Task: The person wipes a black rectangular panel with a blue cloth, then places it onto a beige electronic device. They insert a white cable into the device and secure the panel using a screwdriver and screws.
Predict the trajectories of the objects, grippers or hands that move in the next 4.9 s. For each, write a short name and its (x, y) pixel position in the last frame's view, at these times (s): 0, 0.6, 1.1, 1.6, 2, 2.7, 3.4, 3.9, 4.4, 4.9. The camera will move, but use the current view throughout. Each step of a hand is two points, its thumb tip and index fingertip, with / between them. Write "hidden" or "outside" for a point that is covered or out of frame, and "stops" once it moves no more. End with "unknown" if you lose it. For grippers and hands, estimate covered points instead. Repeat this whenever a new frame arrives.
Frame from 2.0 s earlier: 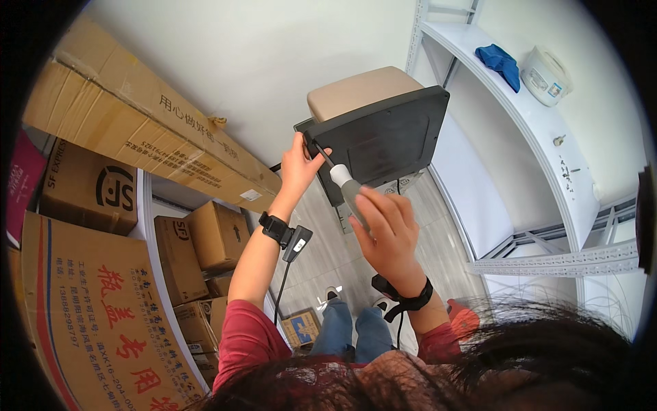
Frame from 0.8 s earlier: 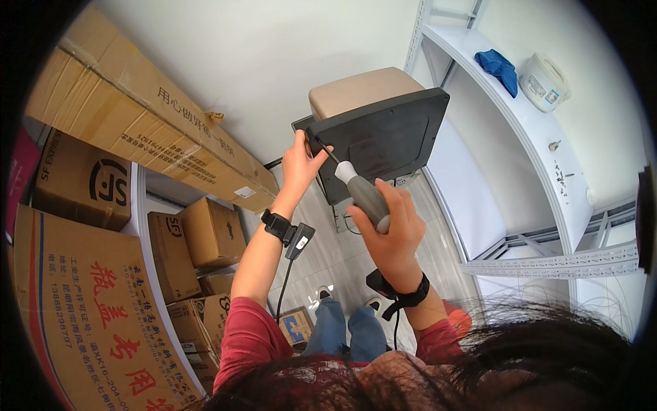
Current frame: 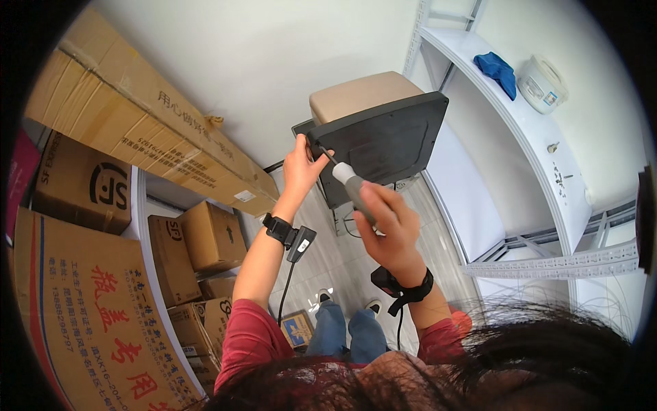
gray and white screwdriver: (345, 175) (352, 176) (352, 175) (350, 176) (350, 173) (350, 173) (356, 169) (356, 175) (356, 183) (358, 173)
left hand: (331, 153)/(307, 149) (335, 153)/(312, 136) (335, 147)/(310, 138) (339, 149)/(313, 139) (338, 148)/(313, 137) (338, 147)/(312, 138) (338, 147)/(312, 140) (338, 148)/(314, 135) (340, 150)/(315, 142) (340, 149)/(315, 142)
right hand: (356, 209)/(363, 191) (380, 213)/(372, 192) (362, 204)/(381, 198) (355, 207)/(374, 187) (362, 205)/(376, 192) (364, 204)/(375, 188) (369, 201)/(383, 178) (376, 211)/(384, 195) (369, 210)/(387, 194) (373, 200)/(391, 185)

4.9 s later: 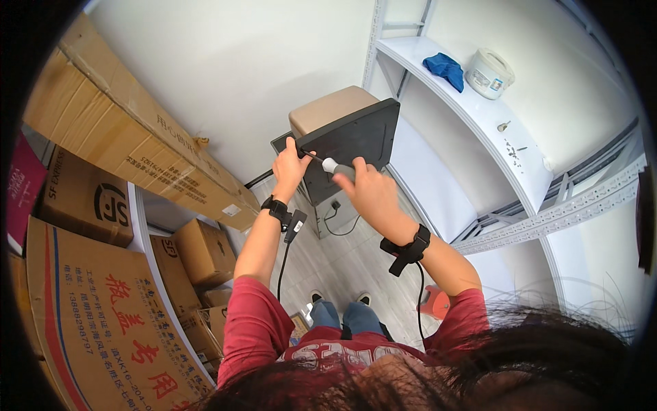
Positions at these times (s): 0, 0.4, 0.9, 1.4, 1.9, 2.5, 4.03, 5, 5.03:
gray and white screwdriver: (331, 165) (325, 168) (323, 169) (329, 168) (327, 168) (337, 171) (414, 227) (414, 177) (415, 174)
right hand: (344, 183)/(355, 171) (334, 187)/(344, 174) (334, 184)/(346, 174) (335, 183)/(348, 177) (345, 185)/(341, 171) (344, 187)/(356, 177) (427, 236)/(429, 232) (429, 187)/(431, 181) (430, 185)/(432, 179)

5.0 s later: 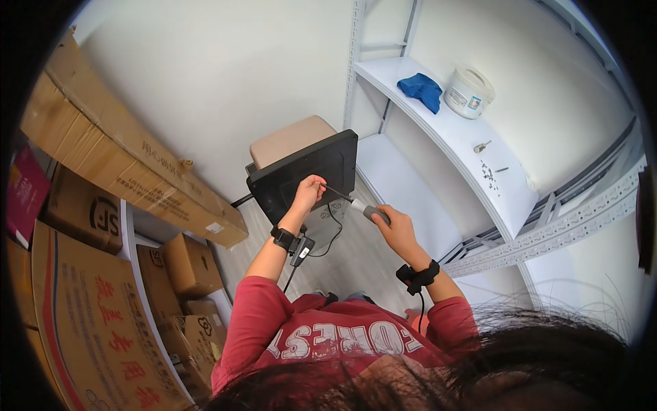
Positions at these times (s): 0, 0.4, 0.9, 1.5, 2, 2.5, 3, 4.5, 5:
gray and white screwdriver: (358, 206) (370, 194) (376, 194) (373, 197) (373, 187) (361, 184) (337, 187) (321, 158) (321, 157)
small silver screw: hidden hidden hidden hidden (331, 169) (323, 155) (307, 156) hidden hidden
left hand: (319, 181)/(325, 183) (325, 177)/(332, 178) (325, 178)/(332, 180) (322, 181)/(329, 182) (314, 182)/(321, 173) (306, 166)/(298, 150) (301, 158)/(295, 146) stops
right hand: (373, 216)/(378, 210) (387, 201)/(387, 197) (393, 200)/(393, 194) (387, 206)/(389, 195) (388, 197)/(390, 191) (374, 197)/(376, 190) (347, 210)/(352, 190) (325, 176)/(332, 160) (327, 173)/(335, 163)

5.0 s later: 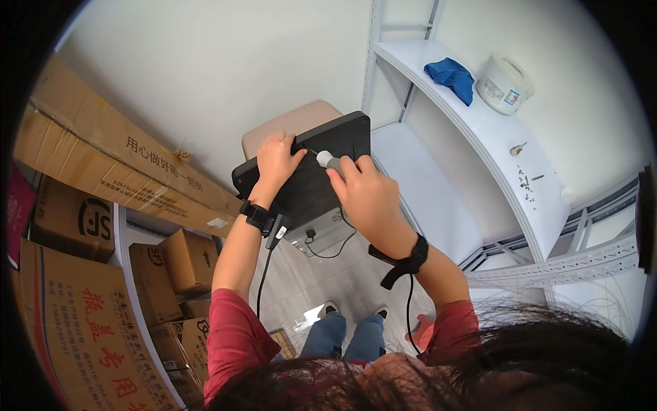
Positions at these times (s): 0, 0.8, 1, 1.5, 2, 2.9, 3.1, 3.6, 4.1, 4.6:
right hand: (334, 180)/(345, 167) (330, 183)/(346, 170) (337, 179)/(342, 166) (331, 179)/(354, 169) (333, 172)/(356, 160) (334, 180)/(341, 160) (347, 192)/(333, 176) (327, 193)/(336, 168) (330, 170)/(349, 160) (332, 196)/(337, 179)

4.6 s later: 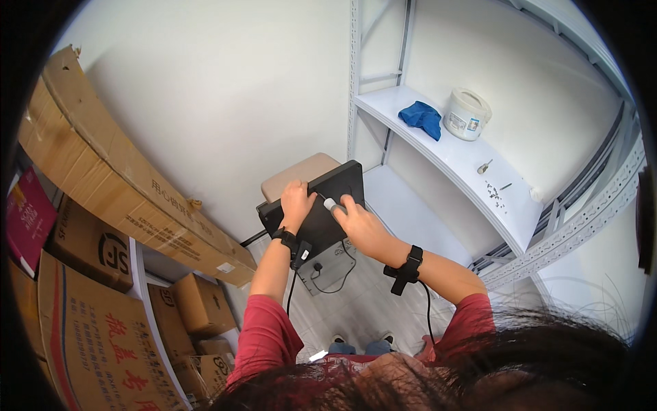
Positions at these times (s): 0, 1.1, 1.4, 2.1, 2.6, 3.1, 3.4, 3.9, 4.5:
gray and white screwdriver: (330, 203) (340, 196) stops
right hand: (339, 223)/(342, 210) (350, 204)/(368, 205) (354, 216)/(364, 203) (356, 205)/(364, 193) (350, 201)/(363, 194) (353, 210)/(356, 200) (356, 210)/(370, 202) (355, 211)/(354, 200) (358, 214)/(356, 202)

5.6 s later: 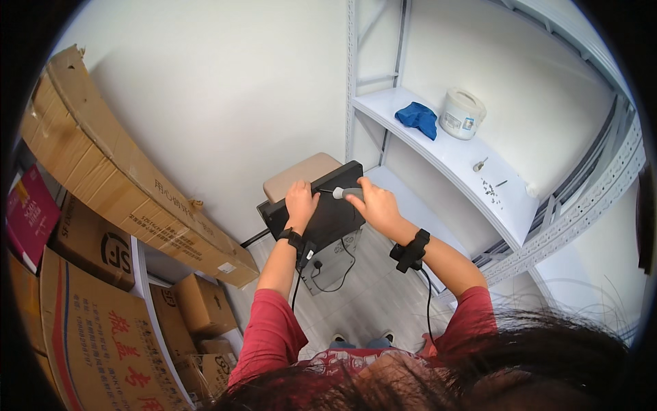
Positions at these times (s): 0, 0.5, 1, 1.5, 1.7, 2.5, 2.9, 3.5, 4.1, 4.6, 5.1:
gray and white screwdriver: (339, 193) (340, 196) (342, 195) (341, 200) (346, 195) (348, 197) (361, 205) (378, 213) (398, 216) (409, 210) (414, 210)
left hand: (317, 194)/(309, 188) (317, 195)/(309, 190) (317, 194)/(308, 189) (317, 195)/(308, 190) (318, 195)/(310, 189) (318, 197)/(310, 191) (313, 197)/(308, 186) (338, 217)/(339, 219) (347, 223)/(351, 221) (355, 209)/(360, 205) (360, 204)/(366, 203)
right hand: (352, 197)/(361, 184) (363, 211)/(358, 196) (363, 207)/(361, 195) (356, 215)/(364, 204) (359, 208)/(367, 196) (360, 209)/(377, 210) (374, 214)/(388, 214) (397, 220)/(401, 211) (416, 221)/(416, 212) (426, 216)/(426, 207) (430, 216)/(431, 208)

